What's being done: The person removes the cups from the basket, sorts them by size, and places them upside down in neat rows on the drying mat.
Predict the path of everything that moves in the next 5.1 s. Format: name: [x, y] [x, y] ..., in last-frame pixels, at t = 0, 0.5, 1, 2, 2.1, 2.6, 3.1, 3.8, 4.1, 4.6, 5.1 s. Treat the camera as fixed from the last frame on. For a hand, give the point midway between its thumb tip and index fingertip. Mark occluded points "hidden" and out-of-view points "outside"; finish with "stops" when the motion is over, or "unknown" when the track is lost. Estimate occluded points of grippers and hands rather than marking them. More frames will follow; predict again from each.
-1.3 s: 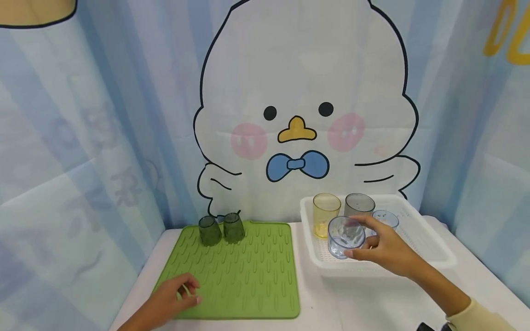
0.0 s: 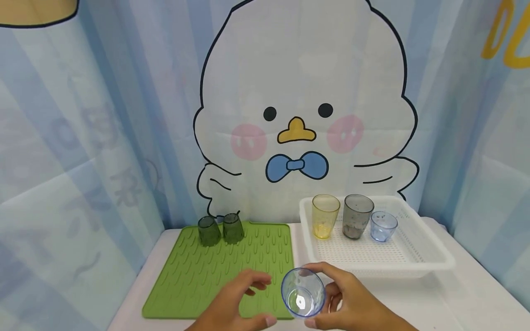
small clear blue cup: [303, 293] [292, 301] [286, 304] [281, 304] [283, 306] [282, 304] [280, 301] [277, 293] [274, 293] [274, 295] [272, 291]
left hand: [276, 291] [284, 298] [286, 298] [281, 300] [281, 302] [279, 299] [271, 294] [265, 291] [265, 291] [265, 296] [254, 297]
right hand: [307, 290] [297, 297] [289, 301] [287, 307] [282, 308] [284, 310] [292, 299] [292, 284] [288, 282] [281, 283] [278, 279]

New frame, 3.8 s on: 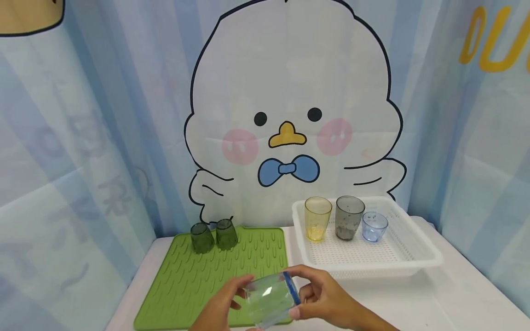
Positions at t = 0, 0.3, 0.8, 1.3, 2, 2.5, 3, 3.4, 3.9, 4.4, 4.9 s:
small clear blue cup: [272, 298] [269, 298] [269, 299] [266, 295] [268, 281] [263, 272] [254, 258] [246, 249] [246, 241] [247, 237] [246, 235]
left hand: [259, 297] [259, 296] [260, 301] [249, 303] [201, 310] [175, 310] [164, 314] stops
right hand: [287, 288] [283, 286] [276, 287] [273, 284] [271, 272] [265, 260] [255, 247] [246, 239] [246, 232] [247, 228] [247, 226]

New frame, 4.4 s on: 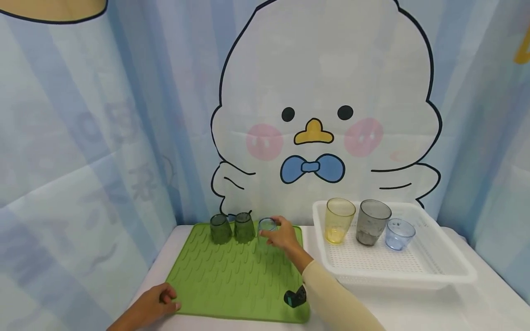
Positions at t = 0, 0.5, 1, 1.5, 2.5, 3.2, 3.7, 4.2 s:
right hand: [266, 223] [266, 222] [266, 219] [267, 219] [269, 214] [275, 226] [307, 244] [371, 221]

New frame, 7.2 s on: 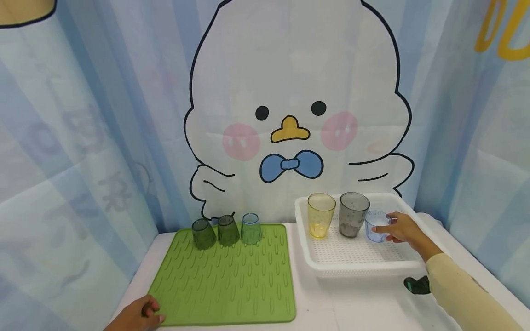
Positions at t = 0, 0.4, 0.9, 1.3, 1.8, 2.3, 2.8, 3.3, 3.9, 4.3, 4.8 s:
small clear blue cup: [378, 226] [379, 229] [383, 226] [389, 224] [391, 233] [355, 263] [310, 307] [291, 323] [288, 327] [281, 324] [279, 326]
left hand: [167, 311] [167, 311] [168, 310] [179, 302] [204, 294] [234, 294] [265, 300] [282, 313] [286, 318] [278, 316] [276, 316]
right hand: [382, 221] [382, 223] [386, 220] [392, 218] [392, 225] [359, 256] [317, 295] [300, 314] [296, 317] [293, 317] [281, 328]

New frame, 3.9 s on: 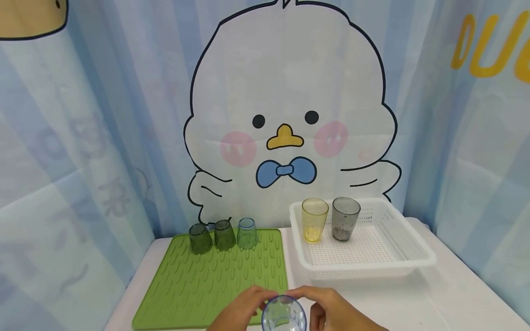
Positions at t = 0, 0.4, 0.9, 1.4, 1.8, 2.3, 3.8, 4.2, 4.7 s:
small clear blue cup: [284, 318] [277, 316] [276, 317] [275, 316] [278, 315] [277, 313] [263, 308] [262, 293] [256, 270]
left hand: [281, 315] [274, 313] [272, 312] [264, 310] [260, 309] [258, 308] unknown
right hand: [291, 313] [288, 314] [277, 325] [285, 324] [290, 316] [289, 310] [269, 296] [266, 281] [258, 258]

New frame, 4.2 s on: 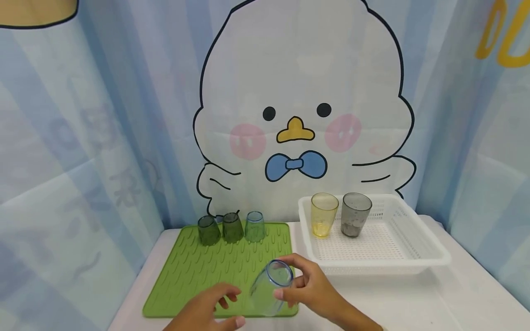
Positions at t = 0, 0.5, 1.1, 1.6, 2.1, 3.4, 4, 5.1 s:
small clear blue cup: [271, 287] [264, 263] [265, 245] [271, 238] [274, 231] [277, 225] stops
left hand: [244, 301] [209, 297] [177, 296] [173, 299] stops
right hand: [275, 275] [266, 251] [264, 233] [271, 229] [275, 225] [280, 219] [281, 223] [276, 266]

